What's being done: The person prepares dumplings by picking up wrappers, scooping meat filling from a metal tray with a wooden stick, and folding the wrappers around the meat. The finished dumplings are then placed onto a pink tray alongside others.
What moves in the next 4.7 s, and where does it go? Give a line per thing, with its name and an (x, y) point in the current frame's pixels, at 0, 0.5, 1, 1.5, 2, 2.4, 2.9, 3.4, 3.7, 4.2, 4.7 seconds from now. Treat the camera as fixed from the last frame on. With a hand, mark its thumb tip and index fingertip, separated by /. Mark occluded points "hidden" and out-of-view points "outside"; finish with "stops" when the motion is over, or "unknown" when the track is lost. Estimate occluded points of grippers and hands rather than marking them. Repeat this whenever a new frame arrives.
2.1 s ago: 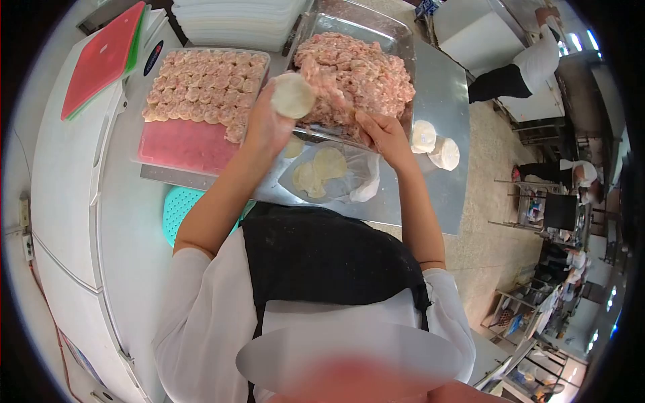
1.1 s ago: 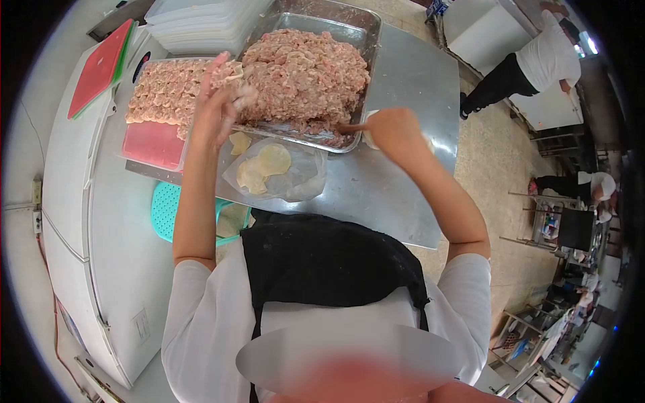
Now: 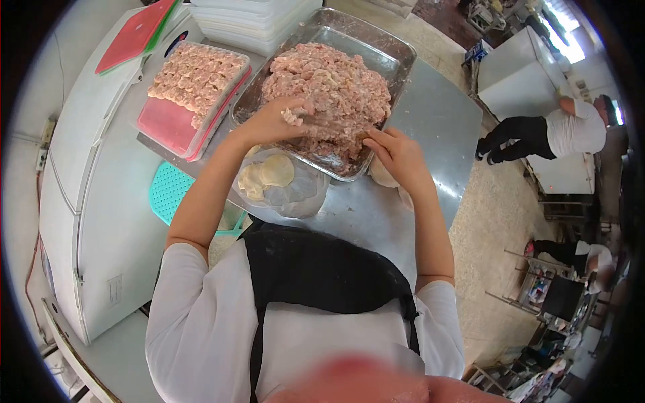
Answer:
wooden filling stick: (338, 127) (327, 145) (257, 142) (250, 143) (256, 153) (343, 164) (349, 155) (319, 160) (322, 162) (276, 116) (287, 102)
round dumpling wrapper: (294, 117) (284, 126) (211, 126) (168, 125) (185, 118) (183, 112) hidden hidden hidden hidden hidden
round dumpling wrapper: (277, 170) (277, 170) (277, 170) (277, 170) (277, 170) (277, 170) (274, 166) (248, 134) (237, 108) (236, 89) (267, 77)
left hand: (305, 133)/(310, 120) (295, 142)/(298, 100) (222, 149)/(232, 118) (173, 134)/(175, 112) (189, 125)/(187, 96) (187, 124)/(191, 105) (273, 176)/(278, 166) (233, 123)/(245, 118) (222, 103)/(231, 96) (216, 74)/(232, 73) (233, 51)/(276, 54)
right hand: (365, 147)/(362, 138) (355, 169)/(353, 153) (278, 163)/(287, 150) (251, 176)/(259, 164) (258, 191)/(266, 181) (357, 177)/(368, 186) (378, 172)/(381, 176) (342, 178)/(349, 182) (350, 176)/(355, 181) (285, 132)/(290, 138) (307, 136)/(313, 124)

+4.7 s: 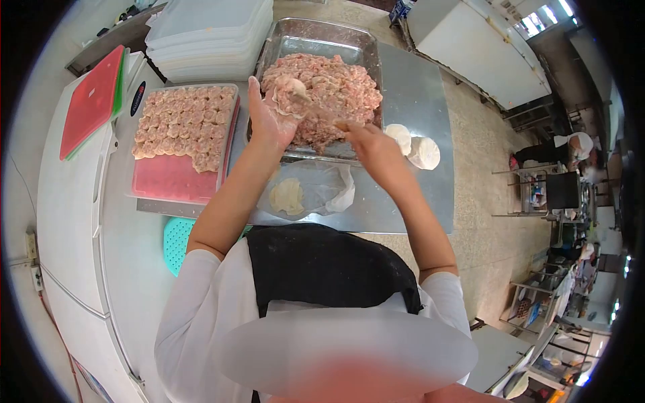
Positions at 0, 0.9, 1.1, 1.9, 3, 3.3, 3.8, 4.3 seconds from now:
wooden filling stick: (322, 113) (364, 130) (370, 117) (348, 136) (304, 173) (329, 156) (370, 134) (368, 157)
round dumpling wrapper: (288, 96) (334, 119) (317, 115) (307, 128) (183, 165) (188, 164) hidden hidden
round dumpling wrapper: hidden hidden hidden hidden (283, 196) (283, 196) (291, 194) (302, 172)
left hand: (250, 78)/(289, 72) (352, 133)/(353, 112) (338, 132)/(334, 115) (324, 146)/(309, 113) (188, 171)/(175, 147) (191, 176)/(181, 147) (288, 201)/(287, 190) (300, 185)/(294, 178)
right hand: (355, 137)/(353, 125) (392, 141)/(380, 135) (388, 131)/(380, 121) (385, 152)/(384, 140) (317, 199)/(312, 194) (347, 168)/(357, 171) (387, 131)/(389, 133) (389, 153)/(389, 153)

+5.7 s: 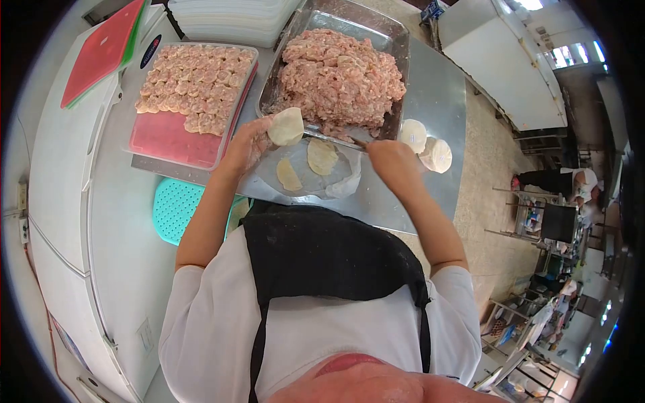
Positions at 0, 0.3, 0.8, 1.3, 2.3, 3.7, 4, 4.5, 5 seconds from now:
wooden filling stick: (348, 140) (359, 126) (337, 135) (299, 115) (398, 109) (378, 118) (344, 134) (287, 122) (322, 114)
round dumpling wrapper: (285, 126) (284, 139) (245, 118) (233, 97) (341, 83) (333, 107) (280, 112) (160, 127) (188, 115)
left hand: (271, 121)/(286, 115) (271, 125)/(285, 120) (239, 109)/(243, 101) (214, 84)/(229, 79) (320, 55)/(333, 57) (343, 127)/(346, 92) (297, 137)/(295, 100) (166, 136)/(153, 112) (191, 124)/(180, 97)
right hand: (376, 151)/(380, 154) (384, 138)/(388, 141) (364, 146)/(366, 151) (319, 124)/(324, 134) (418, 132)/(413, 117) (413, 142)/(409, 130) (378, 153)/(375, 133) (306, 159)/(305, 148) (342, 147)/(339, 152)

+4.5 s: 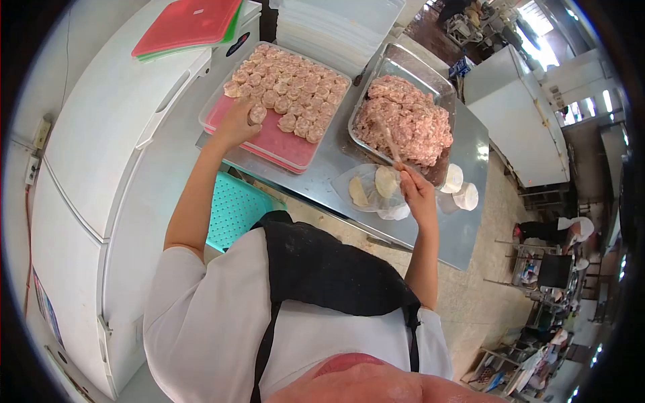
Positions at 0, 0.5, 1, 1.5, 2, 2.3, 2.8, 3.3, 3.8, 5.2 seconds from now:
wooden filling stick: (390, 144) (412, 145) (430, 156) (444, 154) (411, 167) (425, 145) (394, 146) (381, 154) (381, 150) (453, 149)
round dumpling wrapper: (257, 114) (280, 115) hidden hidden hidden hidden hidden hidden hidden hidden
round dumpling wrapper: (387, 181) (387, 181) (387, 181) (388, 178) (374, 171) (374, 184) (361, 161) (358, 151) (344, 131) (422, 126)
left hand: (264, 125)/(257, 97) (282, 124)/(280, 95) (370, 176)/(372, 167) (392, 173)/(389, 170) (375, 179)/(374, 170) (379, 184)/(381, 176) (361, 152)/(362, 150) (362, 156)/(359, 141) (346, 127)/(348, 120) (424, 110)/(435, 110)
right hand: (402, 175)/(397, 168) (425, 172)/(417, 177) (433, 159)/(436, 165) (460, 161)/(461, 166) (428, 172)/(430, 173) (447, 157)/(449, 161) (409, 152)/(412, 156) (389, 157)/(396, 159) (392, 153)/(396, 158) (465, 168)/(460, 162)

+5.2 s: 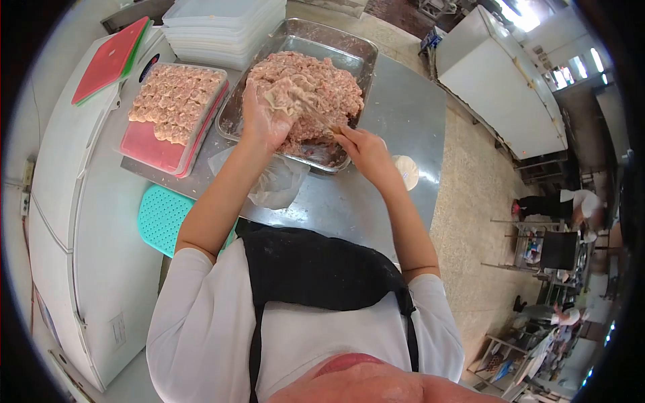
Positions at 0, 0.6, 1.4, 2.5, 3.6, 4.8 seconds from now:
wooden filling stick: (317, 114) (321, 95) (321, 116) (187, 120) (283, 149) (293, 145)
round dumpling wrapper: (281, 98) (271, 84) (268, 97) (133, 117) hidden hidden
round dumpling wrapper: (238, 178) (238, 178) (238, 178) (238, 178) (238, 171) (243, 147)
left hand: (256, 79)/(287, 73) (256, 69)/(277, 66) (283, 116)/(277, 95) (134, 134)/(136, 113) (227, 160)/(226, 155) (247, 139)/(248, 138)
right hand: (340, 134)/(338, 129) (347, 120)/(344, 110) (353, 133)/(352, 126) (205, 144)/(209, 134) (304, 160)/(309, 162) (312, 151)/(319, 159)

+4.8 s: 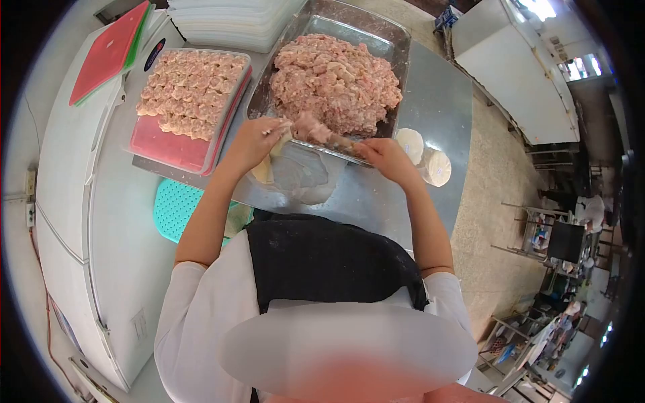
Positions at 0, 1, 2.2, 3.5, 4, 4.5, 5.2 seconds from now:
wooden filling stick: (335, 141) (352, 114) (375, 98) (332, 124) (204, 123) (290, 145) (331, 124)
round dumpling wrapper: (276, 141) (315, 108) (320, 74) (298, 106) (191, 109) (161, 121) hidden
left hand: (287, 137)/(286, 134) (313, 97)/(313, 101) (298, 53)/(324, 50) (305, 141)/(312, 101) (188, 141)/(192, 104) (154, 136)/(143, 111) (217, 138)/(225, 125)
right hand: (357, 149)/(361, 156) (363, 135)/(348, 145) (403, 123)/(397, 110) (380, 148)/(376, 134) (236, 151)/(238, 137) (292, 167)/(290, 159) (354, 138)/(358, 140)

